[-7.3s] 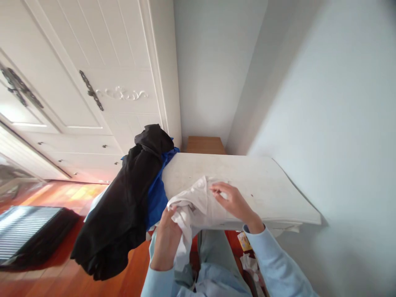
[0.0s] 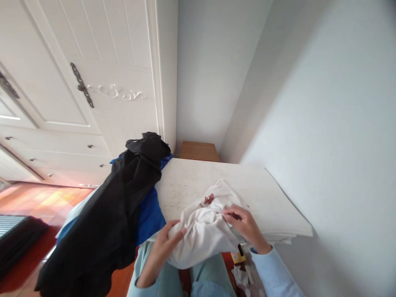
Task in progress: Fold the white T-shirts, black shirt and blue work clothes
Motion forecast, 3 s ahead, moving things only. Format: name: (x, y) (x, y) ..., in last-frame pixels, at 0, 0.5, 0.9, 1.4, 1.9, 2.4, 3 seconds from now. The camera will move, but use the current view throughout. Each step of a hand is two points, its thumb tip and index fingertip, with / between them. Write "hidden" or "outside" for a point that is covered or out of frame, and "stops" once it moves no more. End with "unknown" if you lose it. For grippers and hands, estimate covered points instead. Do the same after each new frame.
white T-shirt with red maple leaf logo: (206, 229) (221, 259) (236, 269) (253, 211) (221, 207) (265, 192) (245, 200)
left hand: (185, 229)/(183, 230) (206, 231)/(197, 215) (209, 221)/(205, 212) (263, 157)/(247, 126) unknown
right hand: (225, 216)/(223, 216) (253, 261)/(254, 264) (302, 273)/(292, 277) (262, 220)/(252, 204) (280, 195)/(272, 189) (321, 132)/(315, 129) (242, 167)/(234, 154)

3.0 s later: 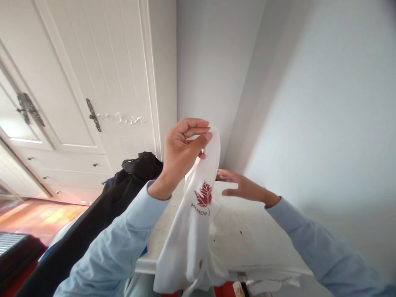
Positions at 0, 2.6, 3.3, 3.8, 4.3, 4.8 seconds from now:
white T-shirt with red maple leaf logo: (194, 231) (200, 205) (208, 227) (205, 227) (210, 230) (207, 228)
right hand: (223, 189)/(217, 175) (328, 131)/(333, 134) (240, 199)/(238, 191) (241, 193)/(240, 186) (257, 204)/(257, 196) (260, 202)/(261, 196)

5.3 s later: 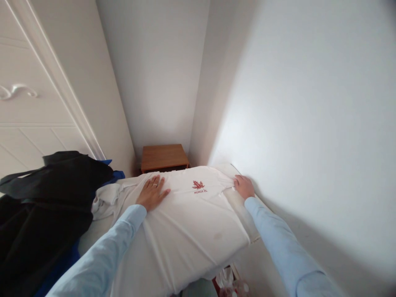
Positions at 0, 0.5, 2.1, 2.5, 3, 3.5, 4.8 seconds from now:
left hand: (168, 190)/(163, 179) (171, 194)/(170, 186) (179, 209)/(176, 195) stops
right hand: (235, 180)/(234, 177) (235, 180)/(233, 180) (234, 159)/(236, 157) (211, 161)/(208, 157) (209, 183)/(204, 182) (208, 180)/(206, 181) (206, 183)/(204, 183)

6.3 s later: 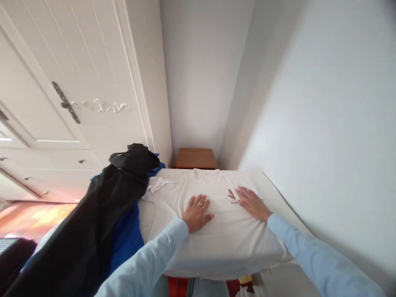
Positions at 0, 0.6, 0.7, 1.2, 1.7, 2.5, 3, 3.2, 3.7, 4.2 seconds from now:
white T-shirt with red maple leaf logo: (213, 221) (206, 222) (206, 222) (208, 226) (206, 226) (199, 224) (197, 227) stops
left hand: (213, 215)/(210, 201) (154, 181)/(156, 178) (150, 175)/(152, 173) (175, 181)/(176, 175) (164, 209)/(170, 199) (166, 213)/(172, 201) (168, 212)/(175, 203) (168, 211)/(174, 205) (174, 214)/(178, 211) (173, 210)/(178, 211)
right hand: (239, 201)/(235, 191) (222, 196)/(221, 188) (221, 197)/(220, 190) (223, 197)/(221, 190) (185, 182)/(184, 176) (175, 170)/(176, 166) (188, 185)/(184, 189) (196, 197)/(192, 201) (179, 184)/(180, 184) (179, 175)/(178, 172)

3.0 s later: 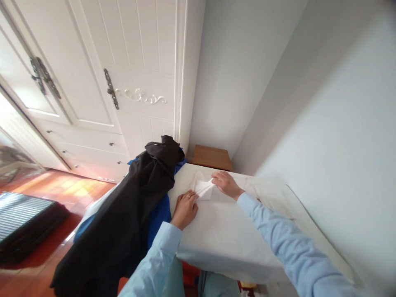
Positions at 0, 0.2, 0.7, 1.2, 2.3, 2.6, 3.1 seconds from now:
left hand: (194, 205)/(200, 198) (194, 204)/(199, 199) (199, 208)/(203, 206) stops
right hand: (214, 183)/(209, 186) (221, 196)/(215, 199) (202, 180)/(203, 180) (202, 171)/(201, 169) (204, 171)/(201, 163) (195, 170)/(195, 168) (198, 167)/(196, 165)

